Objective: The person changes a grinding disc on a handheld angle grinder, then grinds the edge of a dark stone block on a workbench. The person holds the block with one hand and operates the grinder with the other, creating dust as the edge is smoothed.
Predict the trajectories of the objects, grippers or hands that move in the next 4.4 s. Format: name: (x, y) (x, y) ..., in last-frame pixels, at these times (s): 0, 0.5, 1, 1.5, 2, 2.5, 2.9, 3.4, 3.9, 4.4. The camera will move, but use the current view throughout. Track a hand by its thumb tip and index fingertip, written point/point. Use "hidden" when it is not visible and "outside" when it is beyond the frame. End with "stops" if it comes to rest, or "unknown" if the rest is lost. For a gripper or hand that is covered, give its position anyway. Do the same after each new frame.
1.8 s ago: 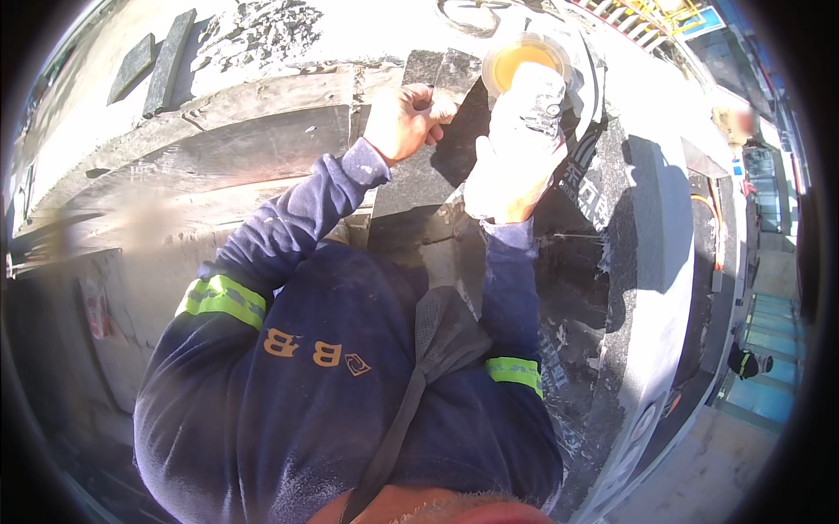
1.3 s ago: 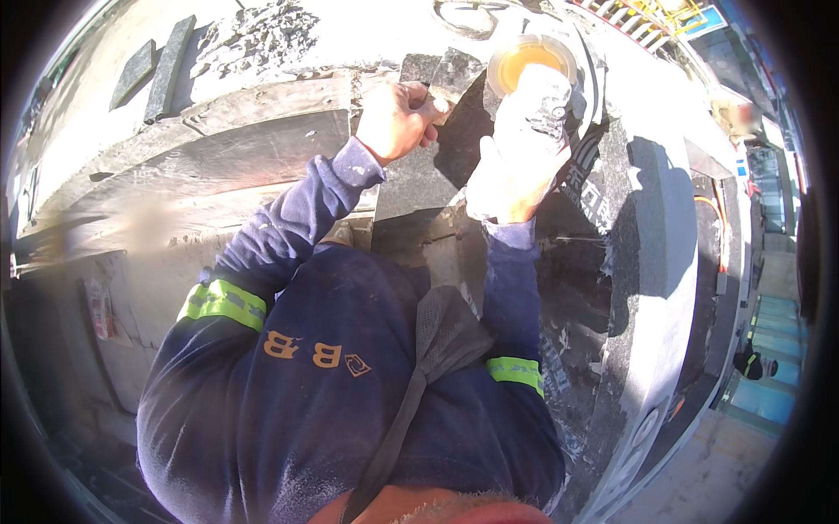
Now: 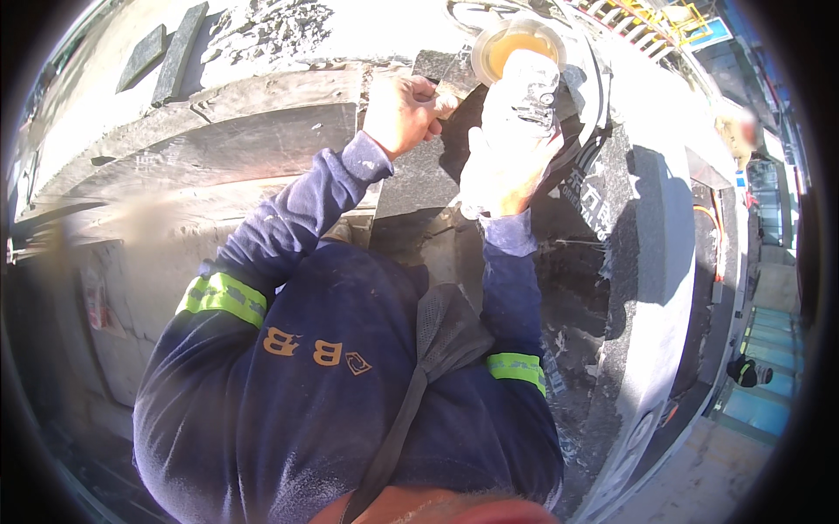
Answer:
angle grinder: (518, 115) (521, 121) (539, 136) (533, 134) (557, 185) (577, 221) (584, 245) (581, 236) (581, 225) (566, 213)
small dark stone piece: (454, 77) (455, 76) (460, 74) (456, 74) (363, 7) hidden hidden hidden hidden hidden
small dark stone piece: hidden hidden hidden hidden hidden hidden hidden (679, 54) (742, 65) outside
left hand: (456, 102)/(442, 104) (452, 103)/(443, 107) (447, 102)/(443, 107) (443, 103)/(437, 106) (339, 10)/outside (572, 10)/outside (562, 33)/(571, 26) (657, 43)/(649, 41) (726, 62)/(720, 60) outside
right hand: (470, 134)/(540, 109) (479, 136)/(545, 116) (516, 147)/(561, 135) (497, 145)/(554, 135) (515, 196)/(572, 184) (531, 222)/(592, 220) (551, 244)/(598, 254) (547, 235)/(587, 243) (540, 231)/(584, 230) (533, 221)/(575, 218)

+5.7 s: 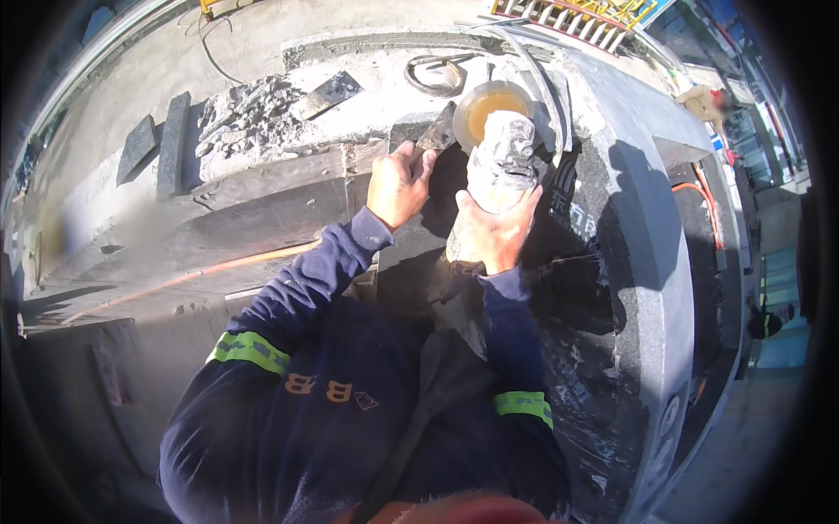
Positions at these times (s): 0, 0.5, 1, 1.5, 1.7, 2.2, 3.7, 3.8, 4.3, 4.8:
right hand: (461, 193)/(517, 171) (470, 201)/(522, 180) (465, 188)/(535, 167) (466, 183)/(534, 165) (465, 186)/(542, 168) (470, 187)/(543, 163) (459, 194)/(535, 177) (462, 193)/(533, 178) (462, 194)/(529, 183) (462, 197)/(528, 184)

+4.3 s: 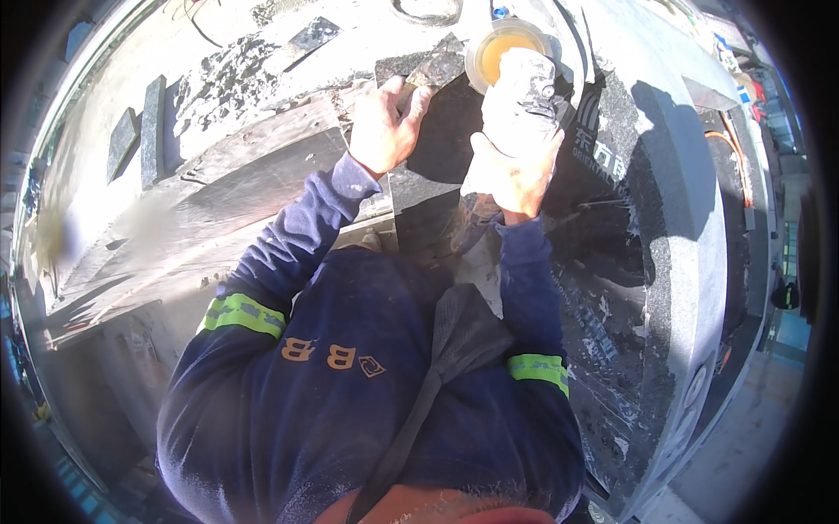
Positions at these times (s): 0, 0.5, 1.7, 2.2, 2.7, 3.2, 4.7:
left hand: (429, 90)/(406, 107) (425, 89)/(412, 109) (423, 95)/(435, 105) (421, 94)/(435, 101) (420, 96)/(431, 101) (419, 96)/(429, 101) (407, 90)/(388, 94)
right hand: (470, 138)/(549, 123) (471, 141)/(547, 125) (463, 140)/(518, 107) (461, 139)/(534, 108) (463, 137)/(531, 106) (475, 143)/(536, 118) (465, 145)/(536, 115)

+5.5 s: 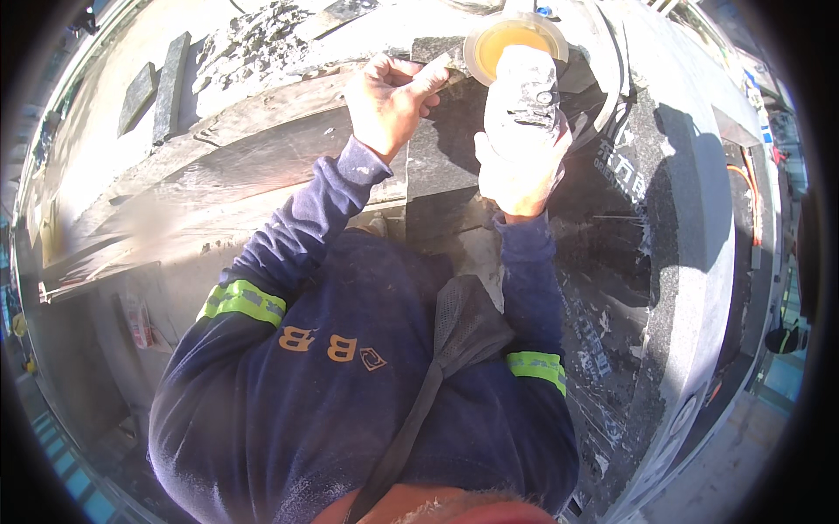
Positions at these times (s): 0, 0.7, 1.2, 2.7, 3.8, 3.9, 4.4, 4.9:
angle grinder: (520, 111) (535, 114) (527, 111) (523, 113) (538, 121) (540, 119) (535, 107) (525, 102)
small dark stone piece: (452, 64) (452, 69) (453, 53) (452, 54) (456, 58) (459, 59) (434, 36) (444, 40)
left hand: (440, 71)/(422, 78) (438, 71)/(425, 76) (446, 84)/(440, 88) (441, 79)/(440, 85) (446, 84)/(442, 88) (443, 83)/(435, 87) (423, 41)/(403, 24) (427, 42)/(415, 33)
right hand: (477, 138)/(549, 106) (486, 136)/(556, 112) (479, 139)/(545, 105) (476, 140)/(541, 108) (494, 143)/(565, 123) (498, 143)/(566, 122) (484, 130)/(557, 105) (474, 121)/(550, 99)

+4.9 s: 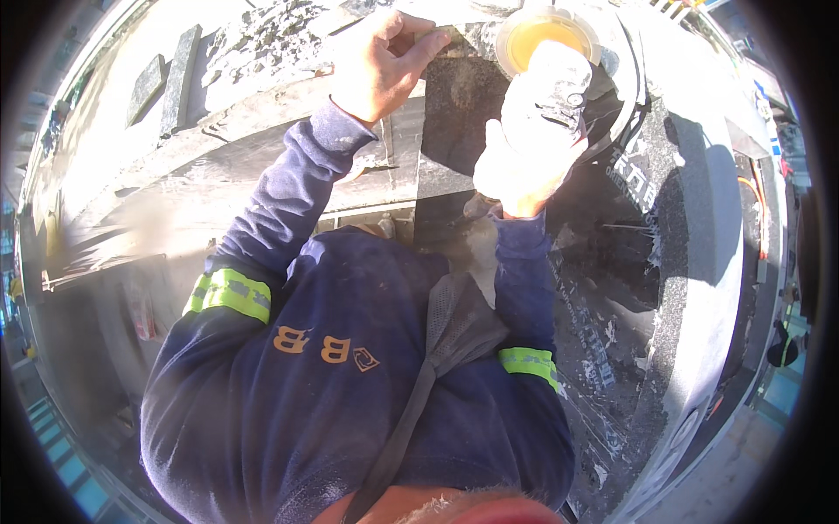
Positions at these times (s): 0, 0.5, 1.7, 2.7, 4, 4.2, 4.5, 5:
angle grinder: (541, 107) (530, 101) (537, 122) (529, 125) (554, 130) (547, 120) (549, 122) (547, 143)
small dark stone piece: (461, 41) (463, 38) (475, 34) (475, 35) (480, 42) stops
right hand: (489, 125)/(567, 104) (478, 121)/(555, 102) (488, 128)/(496, 115) (480, 133)/(503, 112) (502, 134)/(521, 120) (496, 127)/(511, 116) (497, 126)/(511, 116) (506, 148)/(554, 140)

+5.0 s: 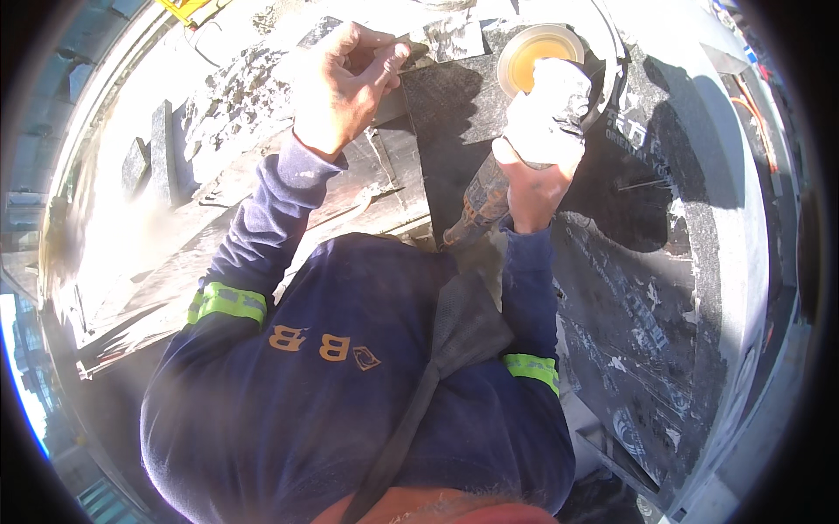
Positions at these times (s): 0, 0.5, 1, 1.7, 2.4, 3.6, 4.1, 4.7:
angle grinder: (540, 126) (559, 129) (564, 129) (551, 139) (539, 132) (552, 150) (632, 139) (724, 248)
small dark stone piece: (448, 41) (333, 54) (320, 134) (358, 208) (351, 202) (308, 39) hidden hidden
left hand: (404, 54)/(392, 51) (300, 67)/(289, 63) (299, 158)/(286, 95) (355, 213)/(311, 217) (317, 210)/(306, 207) (277, 58)/(243, 15) (568, 277)/(555, 210) (604, 336)/(620, 300)
right hand: (502, 142)/(546, 120) (516, 153)/(551, 125) (533, 156)/(582, 111) (527, 175)/(563, 115) (513, 167)/(551, 112) (520, 184)/(568, 126) (621, 163)/(670, 133) (729, 283)/(753, 240)

